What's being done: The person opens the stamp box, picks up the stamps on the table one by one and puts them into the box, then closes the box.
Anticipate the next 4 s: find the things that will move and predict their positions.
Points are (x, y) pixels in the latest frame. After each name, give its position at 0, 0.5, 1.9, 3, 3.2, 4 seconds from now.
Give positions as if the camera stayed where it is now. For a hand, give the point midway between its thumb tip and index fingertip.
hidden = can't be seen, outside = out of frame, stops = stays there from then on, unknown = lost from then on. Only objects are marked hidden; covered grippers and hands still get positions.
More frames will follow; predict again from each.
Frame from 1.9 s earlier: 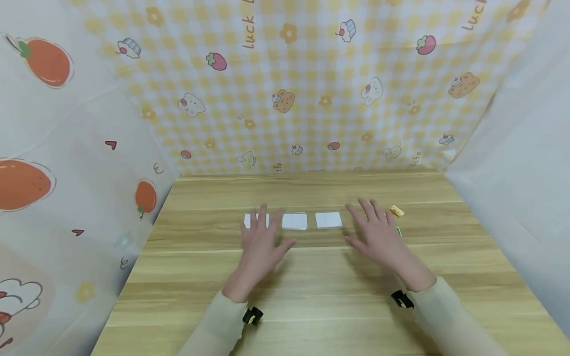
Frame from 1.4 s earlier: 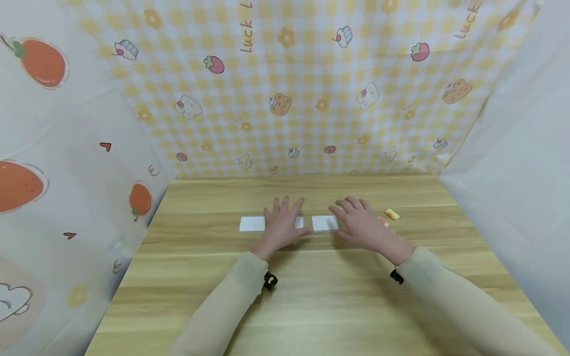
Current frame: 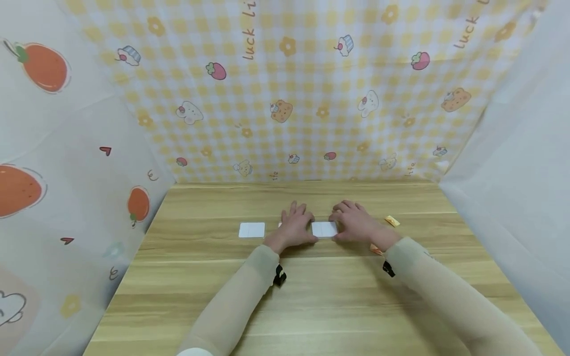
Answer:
clear plastic box lid: (324, 228) (324, 229) (325, 229) (328, 210) (326, 207) (324, 211)
right hand: (328, 230) (329, 232) (329, 230) (333, 212) (332, 208) (328, 213)

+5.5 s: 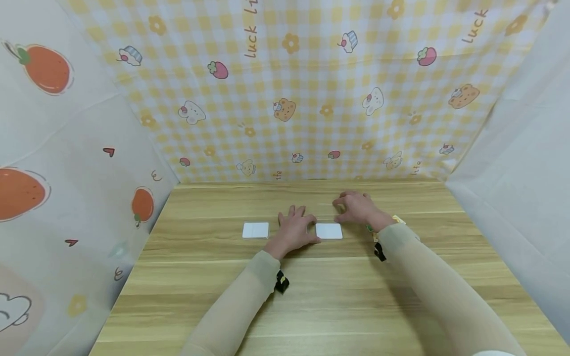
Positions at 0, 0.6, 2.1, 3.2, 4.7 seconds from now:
left hand: (316, 232) (316, 233) (284, 231) (283, 233) (281, 235)
right hand: (332, 213) (331, 211) (299, 230) stops

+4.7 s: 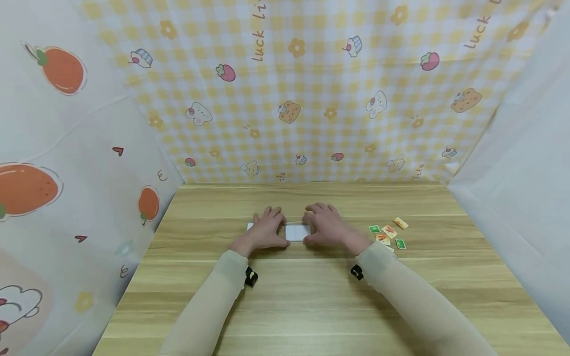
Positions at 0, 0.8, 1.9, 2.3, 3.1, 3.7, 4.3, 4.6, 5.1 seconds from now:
clear plastic box lid: (298, 230) (301, 216) (299, 215) (299, 215) (299, 215) (298, 214) hidden hidden hidden
left hand: (284, 235) (285, 235) (285, 235) (285, 235) (284, 233) (278, 228) (255, 224) (249, 229) (246, 232)
right hand: (300, 232) (304, 219) (300, 215) unknown

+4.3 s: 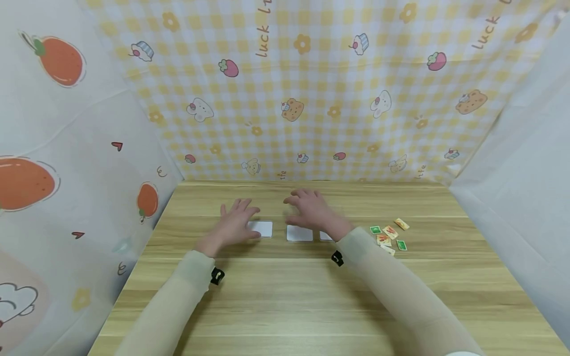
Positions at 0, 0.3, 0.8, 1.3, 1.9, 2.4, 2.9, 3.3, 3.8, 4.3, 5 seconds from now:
clear plastic box lid: (260, 228) (260, 228) (260, 228) (257, 231) (259, 232) (259, 232) (259, 232) (261, 230) (267, 220) (265, 214) (263, 214)
left hand: (256, 223) (249, 228) (247, 231) stops
right hand: (282, 213) (273, 222) (266, 231) (264, 234) (266, 235) (267, 237) (266, 236) (267, 234) (273, 223) (271, 213) (269, 214)

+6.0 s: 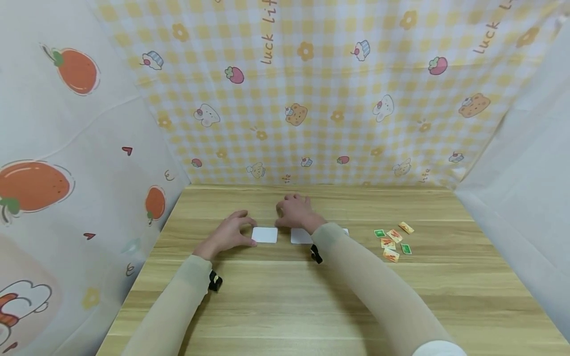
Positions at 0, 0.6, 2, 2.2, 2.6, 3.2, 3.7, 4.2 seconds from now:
left hand: (252, 237) (253, 237) (299, 229) (305, 230) (315, 233) (326, 237) stops
right hand: (272, 217) (285, 208) (360, 222) (364, 223) (374, 227) (391, 224) (405, 224) (406, 243)

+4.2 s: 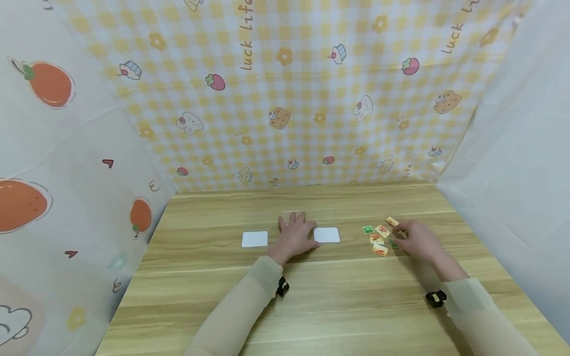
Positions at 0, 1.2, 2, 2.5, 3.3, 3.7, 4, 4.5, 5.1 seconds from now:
green stamp: (394, 243) (392, 241) (390, 241) (392, 241) (381, 234) (364, 231) (349, 231) (336, 233) (334, 234)
right hand: (391, 237) (395, 244) (391, 246) (395, 243) (384, 235) (367, 232) (352, 232) (337, 234) (337, 236)

